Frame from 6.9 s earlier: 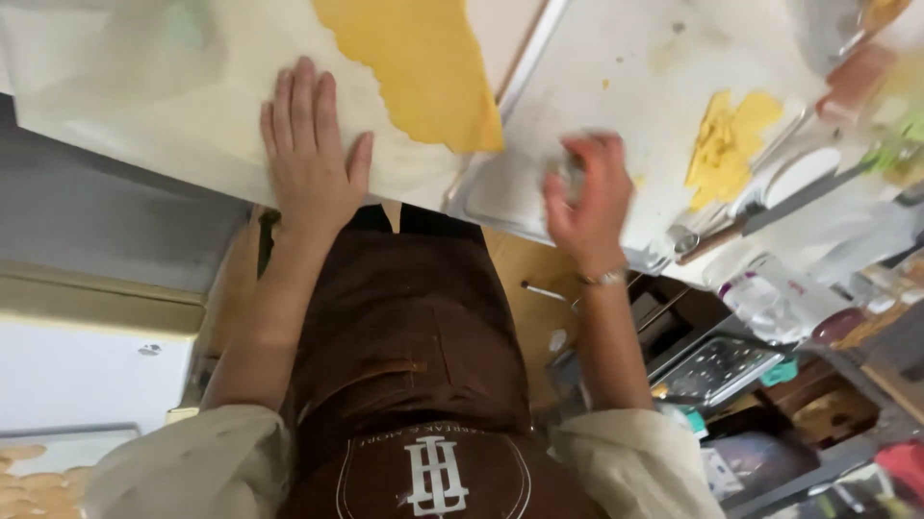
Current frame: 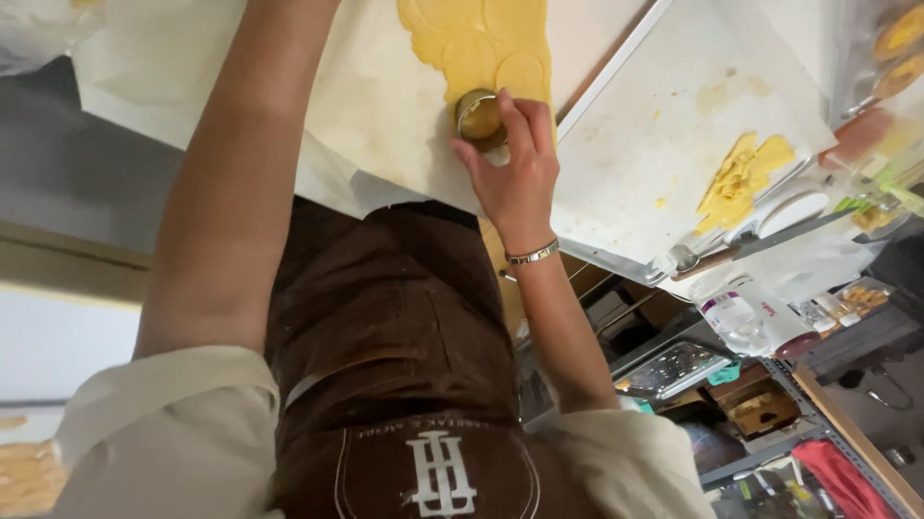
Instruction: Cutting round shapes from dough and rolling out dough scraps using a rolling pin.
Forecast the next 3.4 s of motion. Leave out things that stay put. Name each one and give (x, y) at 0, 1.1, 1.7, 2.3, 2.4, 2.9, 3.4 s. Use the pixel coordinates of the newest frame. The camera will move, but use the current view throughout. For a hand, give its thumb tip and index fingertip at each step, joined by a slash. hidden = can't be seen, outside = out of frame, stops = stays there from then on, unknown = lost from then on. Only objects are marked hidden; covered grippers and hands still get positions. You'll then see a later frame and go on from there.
round metal cutter: (482, 118) (412, 129) stops
rolled yellow dough sheet: (484, 43) (472, 41) (481, 54) (487, 70) (483, 66) (466, 50) (466, 50)
parchment paper sheet: (368, 94) (361, 78) (378, 100) (436, 114) (436, 115) (356, 78) (356, 78)
yellow dough round: hidden hidden hidden outside outside (540, 12) (620, 103)
right hand: (455, 142)/(500, 88) outside (523, 7)/outside (542, 17)/outside (540, 14)/outside (570, 42)/(593, 23) (651, 111)/(676, 68)

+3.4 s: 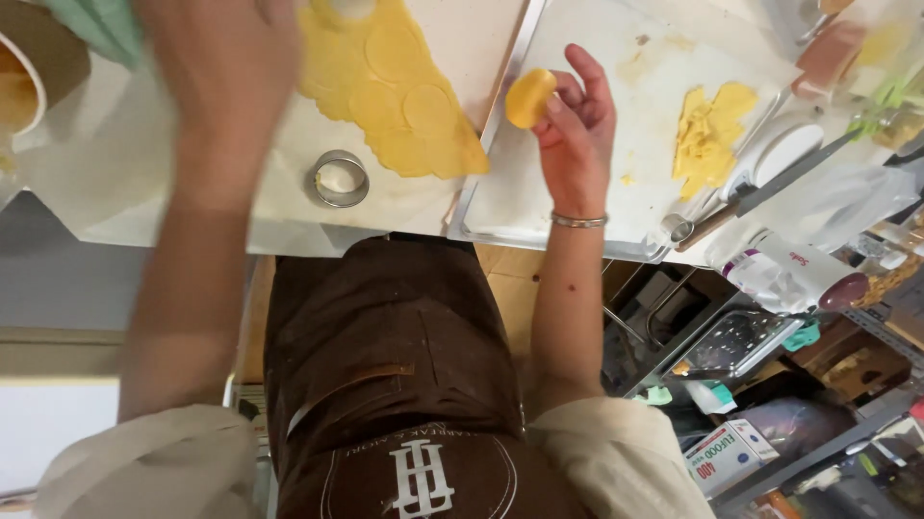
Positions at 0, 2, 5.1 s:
yellow dough round: (530, 98) (547, 46) (547, 46)
left hand: outside/(270, 1) (314, 15)/(271, 4) (272, 26)/(263, 26)
right hand: (559, 99)/(577, 51) (397, 63)/(400, 53) (411, 37)/(410, 43)

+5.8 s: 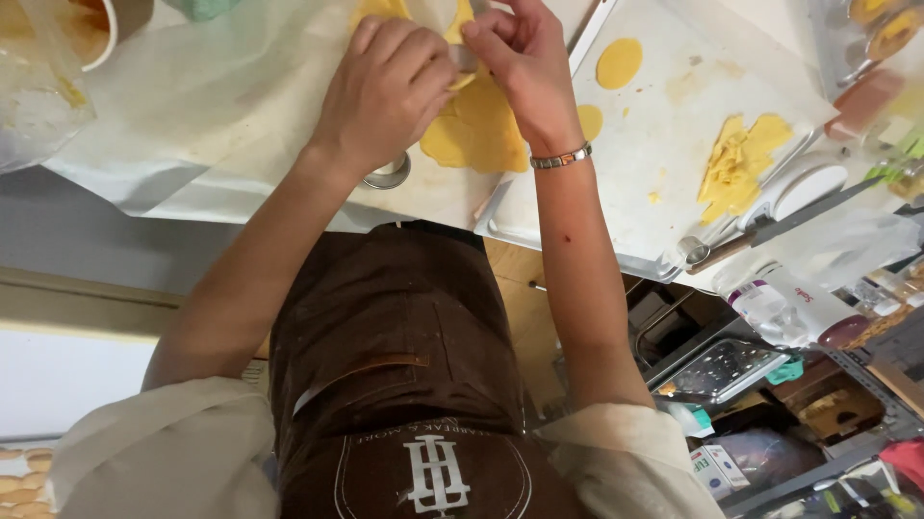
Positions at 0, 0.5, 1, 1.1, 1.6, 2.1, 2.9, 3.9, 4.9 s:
rolled yellow dough sheet: (465, 108) (462, 108) (448, 118) (443, 119) (436, 130) (440, 132) (438, 140) (461, 161) (461, 161)
yellow dough round: hidden hidden (448, 67) (446, 63) (460, 61) (437, 70) (422, 81) (460, 121) (554, 181)
left hand: (443, 79)/(446, 66) (454, 112)/(453, 96) (437, 41)/(441, 29) (442, 33)/(448, 21) (471, 5)/(454, 22) (458, 65)/(449, 47) (428, 59)/(430, 53) (476, 95)/(481, 67) (423, 204)/(425, 183)
right hand: (472, 28)/(475, 1) (513, 26)/(511, 23) (471, 91)/(474, 36) (468, 88)/(473, 32) (461, 85)/(472, 28) (468, 76)/(478, 37) (471, 64)/(478, 30) (521, 134)/(486, 77) (558, 164)/(565, 149)

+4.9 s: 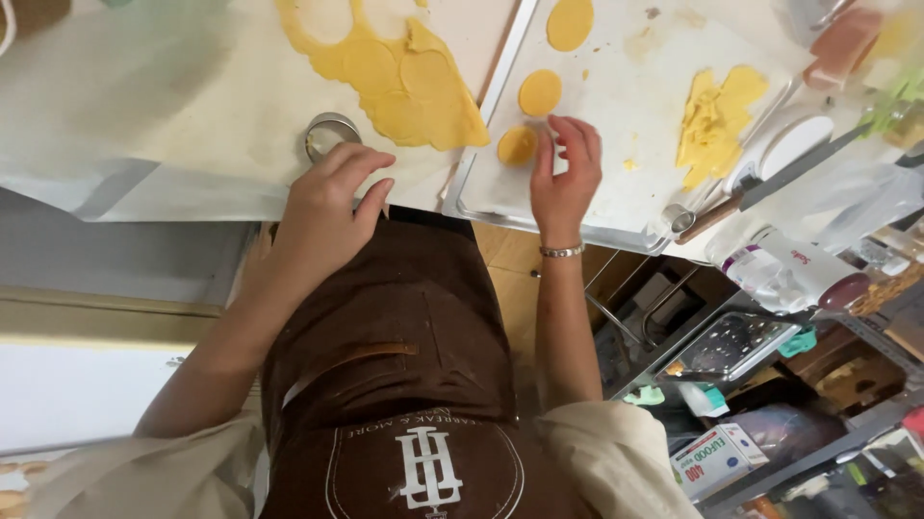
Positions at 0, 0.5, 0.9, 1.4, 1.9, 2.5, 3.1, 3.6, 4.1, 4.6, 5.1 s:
rolled yellow dough sheet: (397, 79) (397, 79) (378, 64) (373, 82) (398, 81) (401, 83) (410, 90) (422, 89) stops
yellow dough round: hidden hidden hidden hidden hidden hidden (390, 74) (396, 72) (390, 96) (478, 206) (512, 196)
left hand: (388, 184)/(388, 161) (368, 114)/(364, 84) (367, 102)/(359, 73) (386, 92)/(395, 58) (393, 94)/(377, 67) (388, 88)/(380, 67) (387, 81)/(375, 75) (393, 93)/(391, 81) (396, 112)/(396, 98) (474, 216)/(479, 195) (456, 227)/(461, 207)
right hand: (532, 134)/(538, 118) (417, 53)/(442, 10) (441, 29)/(464, 33) (422, 33)/(418, 27) (415, 30)/(415, 15) (397, 45)/outside (401, 43)/outside (400, 34)/outside (469, 23)/(485, 6) (489, 205)/(486, 192) (517, 203)/(521, 187)

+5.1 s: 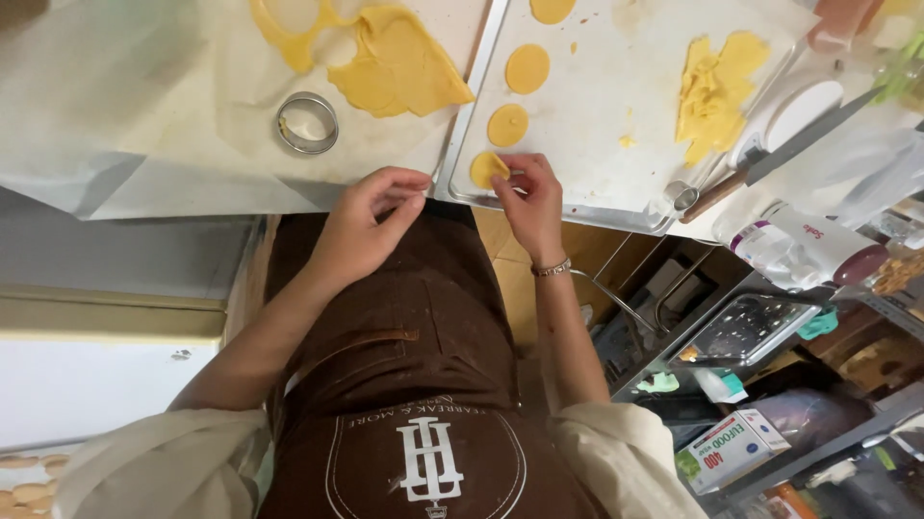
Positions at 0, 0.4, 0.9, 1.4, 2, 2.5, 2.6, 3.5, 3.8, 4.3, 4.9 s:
rolled yellow dough sheet: (390, 65) (390, 65) (370, 53) (379, 56) (377, 67) (363, 74) (370, 75) (370, 75) (370, 75) (381, 70) (377, 63)
parchment paper sheet: (253, 87) (253, 87) (253, 87) (239, 65) (224, 41) (345, 53) (345, 54) (369, 44) (382, 35) (348, 65) (360, 64)
yellow dough round: (488, 170) (463, 154) stops
yellow dough round: hidden hidden hidden hidden (372, 27) (342, 34) (337, 33) outside (591, 2) outside outside
left hand: (420, 202)/(426, 181) (367, 160)/(368, 140) (322, 43)/(322, 19) unknown
right hand: (494, 177)/(498, 160) (471, 117)/(479, 91) (375, 0)/outside outside (381, 82)/(389, 80) (380, 63)/(377, 38) (386, 66)/(380, 51) outside outside (366, 88)/(372, 67) (376, 76)/(387, 62)

